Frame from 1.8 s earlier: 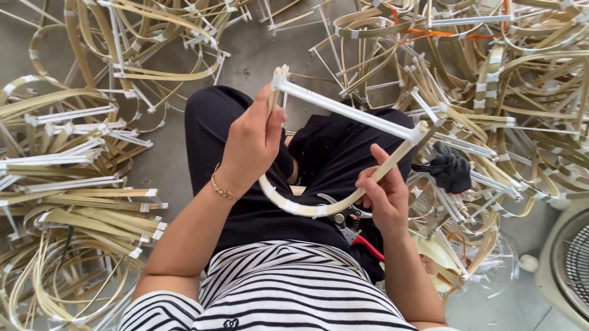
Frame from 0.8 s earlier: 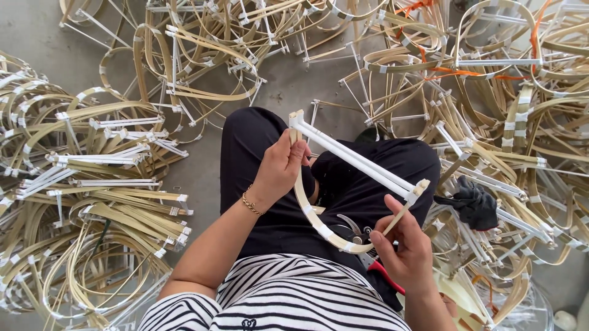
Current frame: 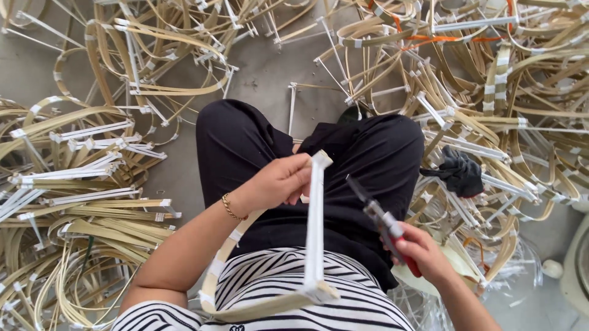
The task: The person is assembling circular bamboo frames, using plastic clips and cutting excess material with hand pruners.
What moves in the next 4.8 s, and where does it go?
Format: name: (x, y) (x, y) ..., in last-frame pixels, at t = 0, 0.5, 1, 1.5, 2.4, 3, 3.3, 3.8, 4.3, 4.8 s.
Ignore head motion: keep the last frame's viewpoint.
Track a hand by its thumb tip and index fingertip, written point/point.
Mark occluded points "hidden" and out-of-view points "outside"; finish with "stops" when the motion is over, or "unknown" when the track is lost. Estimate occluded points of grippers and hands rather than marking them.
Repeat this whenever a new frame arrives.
U-shaped bamboo frame with white crossbars: (271, 248) (292, 258) (299, 256) (302, 234) (295, 192) (300, 224) (276, 215) (269, 235) (279, 245) (278, 239)
red-handled hand pruners: (385, 221) (375, 207) (377, 204) (368, 192) (379, 155) (386, 160) (377, 202) (381, 209) (413, 183) (379, 192)
left hand: (312, 167)/(310, 179) (337, 182)/(331, 196) (339, 180)/(334, 193) (337, 170)/(330, 183) (271, 150)/(270, 117) (337, 176)/(347, 175) (306, 149)/(313, 154) (311, 158)/(317, 166) (325, 173)/(316, 178) (326, 172)/(325, 176)
right hand: (390, 250)/(382, 225) (376, 243)/(368, 189) (380, 239)/(370, 187) (363, 214)/(362, 197) (355, 184)/(355, 163) (371, 188)/(373, 161) (387, 222)/(388, 189) (381, 233)/(387, 202) (370, 222)/(368, 198) (371, 230)/(363, 191)

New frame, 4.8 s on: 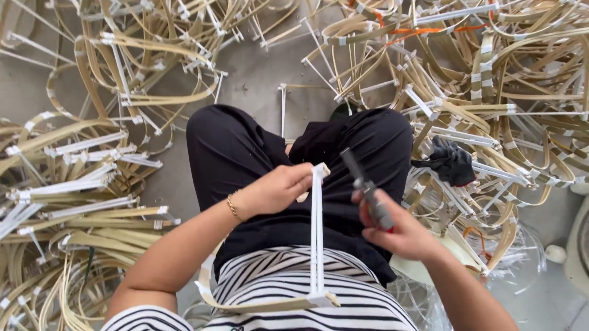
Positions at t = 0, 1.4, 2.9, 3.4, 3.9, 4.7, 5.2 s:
U-shaped bamboo frame with white crossbars: (271, 250) (293, 224) outside hidden hidden hidden hidden
left hand: (316, 181)/(316, 185) (330, 169)/(328, 181) (167, 35)/(174, 37) (249, 108)/(240, 106) (242, 106)/(233, 108) (243, 114)/(236, 115) (243, 113)/(236, 113)
right hand: (365, 236)/(355, 198) (369, 223)/(367, 200) (371, 176)/(373, 153) unknown

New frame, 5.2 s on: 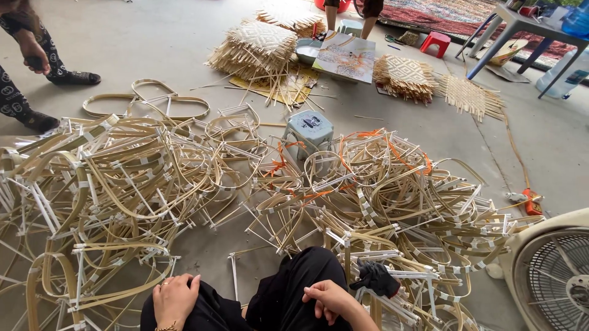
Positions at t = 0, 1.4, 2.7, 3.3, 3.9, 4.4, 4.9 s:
U-shaped bamboo frame with white crossbars: hidden hidden hidden hidden (355, 244) (371, 216) (399, 205)
left hand: (198, 277)/(191, 280) (199, 276)/(192, 280) (198, 282)/(191, 284) (194, 281)/(187, 284) (188, 286)/(181, 290) (193, 284)/(187, 287) (194, 283)/(188, 286)
right hand: (307, 288)/(306, 302) (310, 287)/(308, 300) (430, 265)/(425, 261) (409, 249)/(410, 246) (357, 231)/(357, 226) (392, 200)/(393, 199) (452, 187)/(454, 199)

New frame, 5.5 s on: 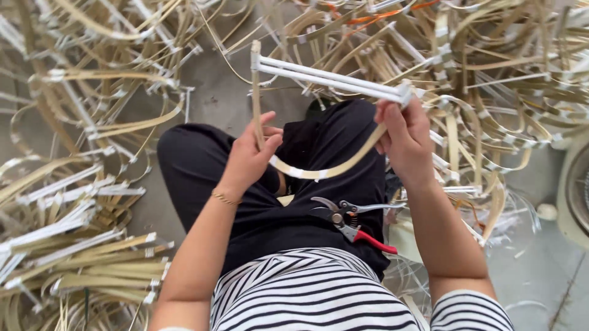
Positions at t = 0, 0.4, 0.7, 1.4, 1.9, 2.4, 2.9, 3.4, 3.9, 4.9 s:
U-shaped bamboo frame with white crossbars: (324, 115) (303, 131) (276, 130) (262, 157) (259, 171) (260, 168) (289, 146) (292, 137) (295, 136) (282, 136)
left hand: (273, 135)/(272, 113) (272, 142)/(276, 137) (267, 140)/(274, 140) (289, 147)/(288, 153) (288, 150)/(288, 151) (288, 149)/(287, 151) (289, 152)/(288, 155) (282, 148)/(287, 151) (282, 148)/(288, 151) (280, 144)/(284, 151)
right hand: (397, 106)/(387, 106) (350, 141)/(348, 125) (310, 173)/(306, 150) (276, 215)/(270, 200) (275, 234)/(270, 214) (273, 235)/(270, 215) (302, 186)/(303, 178) (308, 169)/(308, 168) (308, 169)/(310, 168) (289, 183)/(294, 181)

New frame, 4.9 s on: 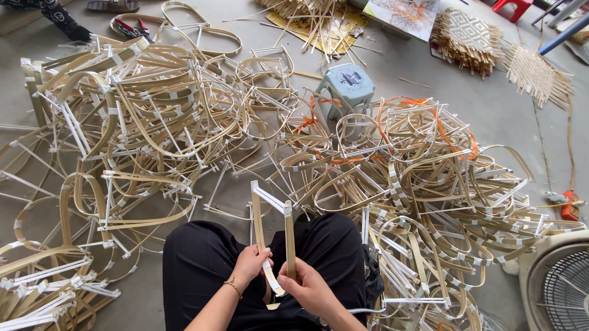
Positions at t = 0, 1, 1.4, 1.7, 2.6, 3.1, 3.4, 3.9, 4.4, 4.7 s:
U-shaped bamboo frame with white crossbars: (273, 239) (286, 236) (286, 238) (289, 236) (292, 214) (280, 247) (285, 248) (289, 236) (297, 247) (272, 250)
left hand: (268, 249)/(271, 256) (271, 244)/(273, 249) (273, 253)/(275, 257) (271, 251)/(275, 256) (258, 250)/(265, 230) (252, 241)/(259, 235) (245, 233)/(254, 231) (241, 244)/(244, 239) (256, 269)/(251, 259) (222, 235)/(217, 218)
right hand: (280, 278)/(284, 277) (293, 266)/(294, 262) (290, 268)/(291, 266) (292, 265)/(292, 263) (311, 262)/(312, 251) (305, 290)/(304, 278) (306, 295)/(305, 284) (317, 254)/(315, 237) (313, 250)/(309, 238) (310, 268)/(307, 252)

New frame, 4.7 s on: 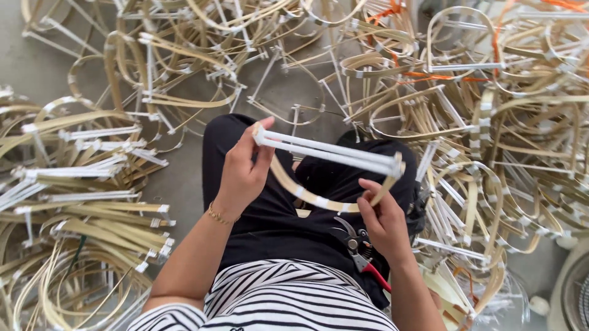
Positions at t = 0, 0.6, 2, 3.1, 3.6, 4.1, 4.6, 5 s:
red-handled hand pruners: (359, 251) (359, 251) (359, 251) (359, 251) (385, 241) (428, 228) (377, 236) (377, 238)
U-shaped bamboo frame with white crossbars: (327, 173) (331, 179) (283, 203) (289, 191) (277, 231) (274, 251) (297, 265) (305, 270)
left hand: (276, 144)/(273, 121) (273, 142)/(280, 124) (328, 227)/(328, 212) (328, 182)/(350, 164) (320, 158)/(337, 141) (332, 182)/(348, 178) (351, 201)/(361, 203) (351, 203)/(360, 207)
right hand: (360, 201)/(362, 183) (361, 223)/(362, 204) (345, 205)/(347, 224) (372, 271)/(391, 232) (394, 267)/(391, 246) (416, 270)/(403, 242) (376, 270)/(376, 222) (376, 268)/(378, 220)

